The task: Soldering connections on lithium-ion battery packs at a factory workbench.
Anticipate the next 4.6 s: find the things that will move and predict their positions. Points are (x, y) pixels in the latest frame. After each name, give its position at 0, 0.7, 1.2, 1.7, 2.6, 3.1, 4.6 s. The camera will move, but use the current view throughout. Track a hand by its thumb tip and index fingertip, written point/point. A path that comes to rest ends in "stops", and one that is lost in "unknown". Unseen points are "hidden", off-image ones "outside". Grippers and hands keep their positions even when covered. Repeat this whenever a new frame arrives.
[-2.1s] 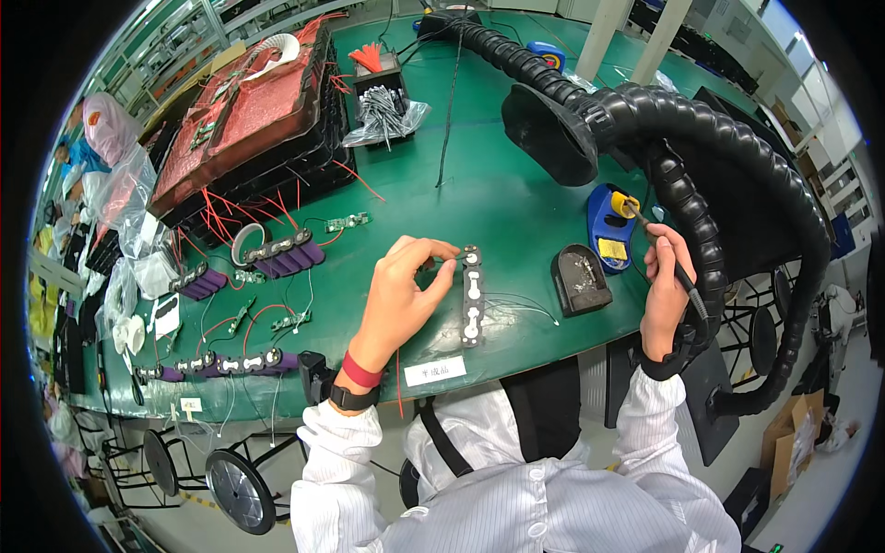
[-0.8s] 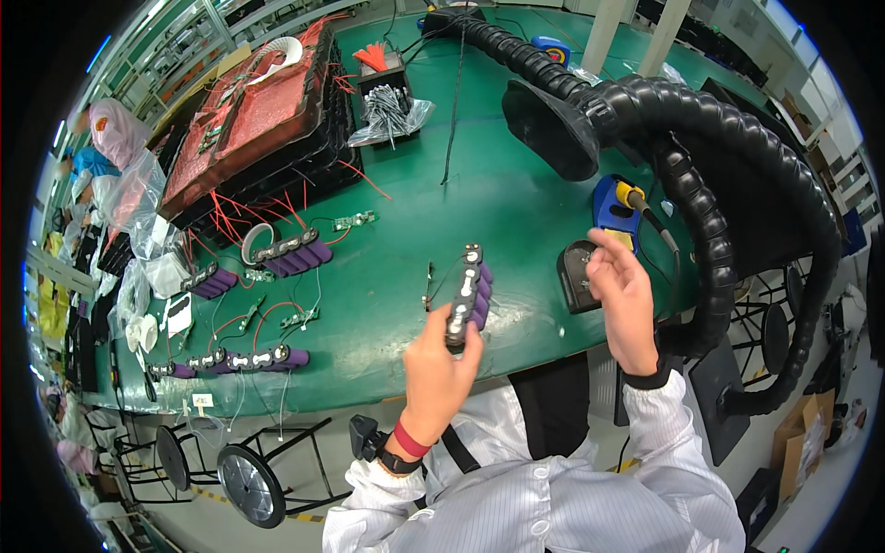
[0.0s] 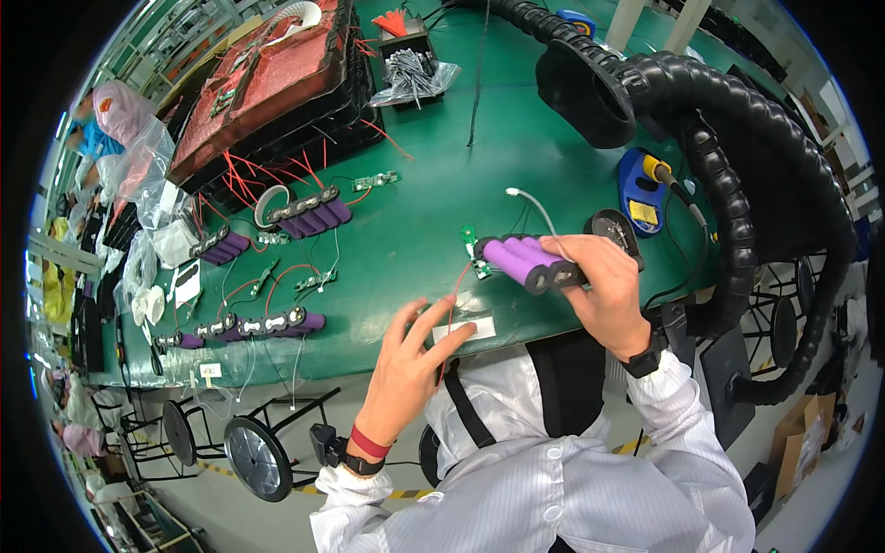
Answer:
soldering iron: (672, 182) (672, 182) (672, 182) (672, 182) (672, 182) (679, 184) (665, 289)
left hand: (427, 351)/(462, 325) (413, 374)/(420, 360) (468, 243)/(475, 228) (482, 231)/(484, 221) (477, 247)/(477, 239) stops
right hand: (560, 276)/(550, 246) (541, 271)/(547, 242) (529, 266)/(534, 231) (536, 261)/(532, 227) (636, 224)/(646, 205) (668, 184)/(671, 172) (652, 319)/(679, 292)

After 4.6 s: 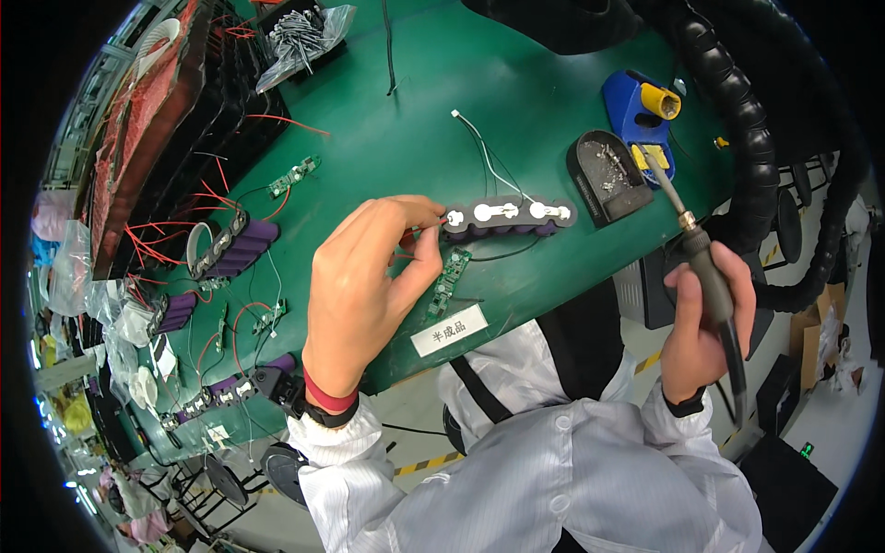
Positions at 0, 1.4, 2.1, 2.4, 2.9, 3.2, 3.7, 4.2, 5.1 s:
soldering iron: (698, 249) (515, 292) (514, 292) (514, 291) (516, 292) (519, 292) (525, 290) (538, 290) (708, 231)
right hand: (679, 276)/(709, 239) (512, 294)/(546, 269) (507, 293)/(541, 268) (506, 293)/(540, 267) (501, 294)/(542, 266) (502, 294)/(543, 266) (502, 294)/(532, 265) (518, 297)/(547, 262) (693, 224)/(702, 206)

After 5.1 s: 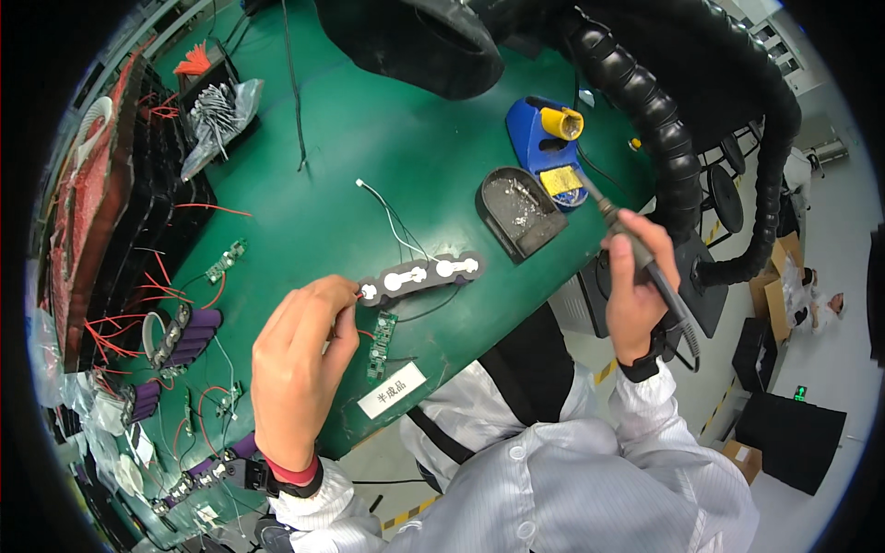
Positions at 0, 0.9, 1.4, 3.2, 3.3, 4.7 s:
soldering iron: (629, 242) (603, 141) stops
purple battery pack with wired circuit board: (419, 279) (419, 279) (418, 282) (455, 452) (437, 453) (385, 455)
left hand: (339, 311)/(344, 296) (347, 311)/(348, 296) (340, 317)/(338, 308) (465, 422)/(438, 407) (460, 423)/(429, 406) (419, 432)/(374, 405)
right hand: (614, 238)/(621, 218) (532, 250)/(514, 222) (441, 291)/(442, 259) (612, 514)/(605, 370) (622, 511)/(591, 365) (433, 459)/(411, 430)

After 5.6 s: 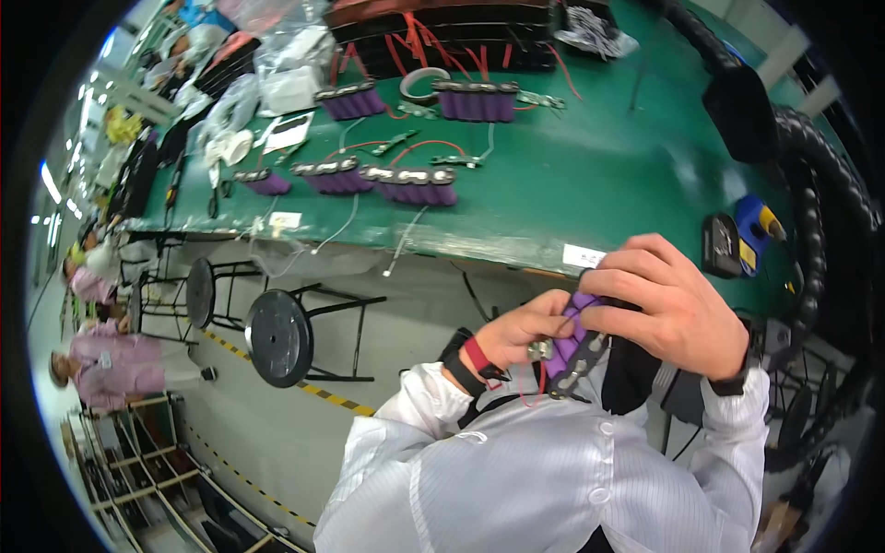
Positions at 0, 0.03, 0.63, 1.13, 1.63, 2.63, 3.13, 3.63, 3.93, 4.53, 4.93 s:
purple battery pack with wired circuit board: (578, 341) (575, 340) (603, 278) (617, 191) (626, 171) (595, 143) (548, 181) (508, 186) (501, 190) (513, 189) (519, 185)
left hand: (576, 319)/(594, 308) (576, 315)/(592, 308) (539, 219)/(541, 196) (524, 172)/(533, 153) (599, 206)/(595, 184) (588, 145)/(585, 98) (565, 182)/(589, 163) (514, 181)/(547, 163) (509, 193)/(547, 146) (585, 322)/(604, 318) (577, 344)/(592, 334)
right hand: (616, 325)/(603, 314) (613, 326)/(600, 315) (631, 288)/(628, 254) (635, 200)/(643, 184) (642, 173)/(640, 174) (672, 192)/(634, 182) (646, 220)/(631, 209) (581, 228)/(580, 204) (557, 235)/(561, 205) (547, 225)/(556, 188) (551, 212)/(554, 192)

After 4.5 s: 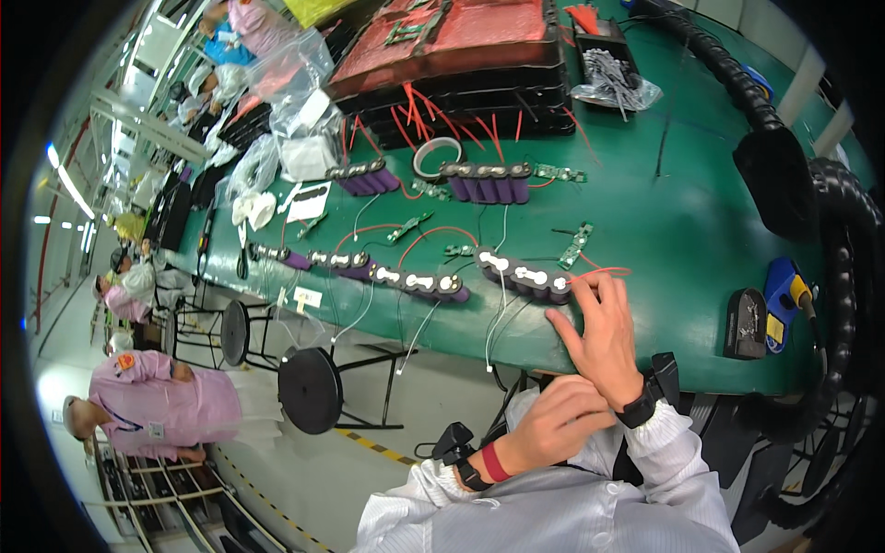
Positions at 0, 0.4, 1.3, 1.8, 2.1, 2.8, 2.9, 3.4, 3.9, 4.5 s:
purple battery pack with wired circuit board: (523, 278) (528, 275) (529, 280) (529, 288) (525, 288) (525, 288) (525, 288) (525, 288) (525, 288) (567, 288)
left hand: (590, 416)/(608, 416) (584, 430)/(599, 424) (606, 441)/(618, 438) (605, 443)/(618, 440) (601, 441)/(616, 439) (602, 441)/(617, 438) (602, 440)/(617, 438) (604, 439)/(618, 437) (607, 444)/(620, 444) (561, 307)/(559, 256)
right hand: (558, 315)/(567, 276) (563, 300)/(566, 279) (564, 302)/(574, 279) (562, 307)/(571, 283) (571, 327)/(583, 282) (587, 342)/(596, 298) (582, 339)/(591, 295) (585, 339)/(594, 297) (571, 326)/(579, 281) (580, 301)/(581, 275)

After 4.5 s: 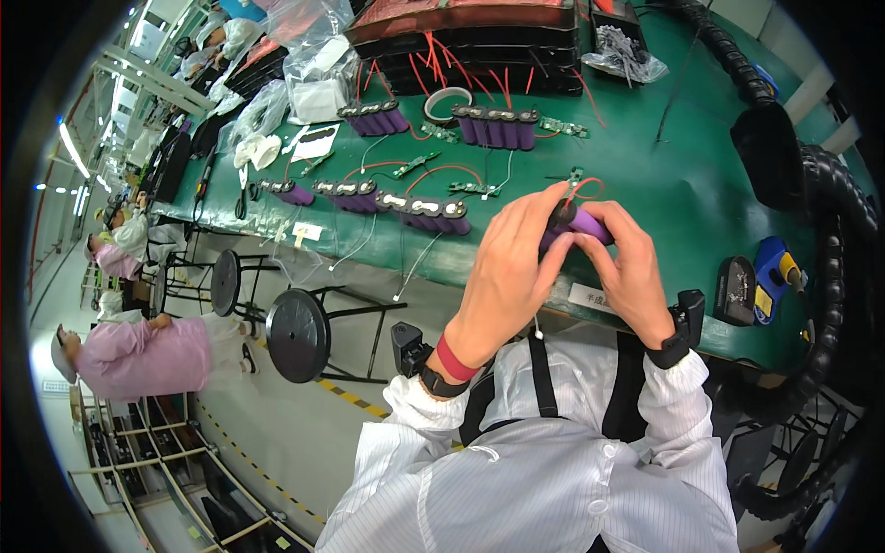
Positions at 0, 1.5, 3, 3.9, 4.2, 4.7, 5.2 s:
purple battery pack with wired circuit board: (567, 224) (551, 234) (544, 230) (545, 224) (545, 224) (545, 224) hidden
left hand: (561, 239)/(562, 186) (538, 263)/(510, 213) (495, 232)/(496, 199) (574, 362)/(588, 358) (638, 328)/(654, 324) (655, 310)/(668, 303) (627, 356)/(663, 315)
right hand: (579, 237)/(581, 213) (558, 246)/(563, 222) (563, 254)/(571, 234) (630, 319)/(642, 291) (745, 432)/(742, 430) (839, 440)/(828, 449) unknown

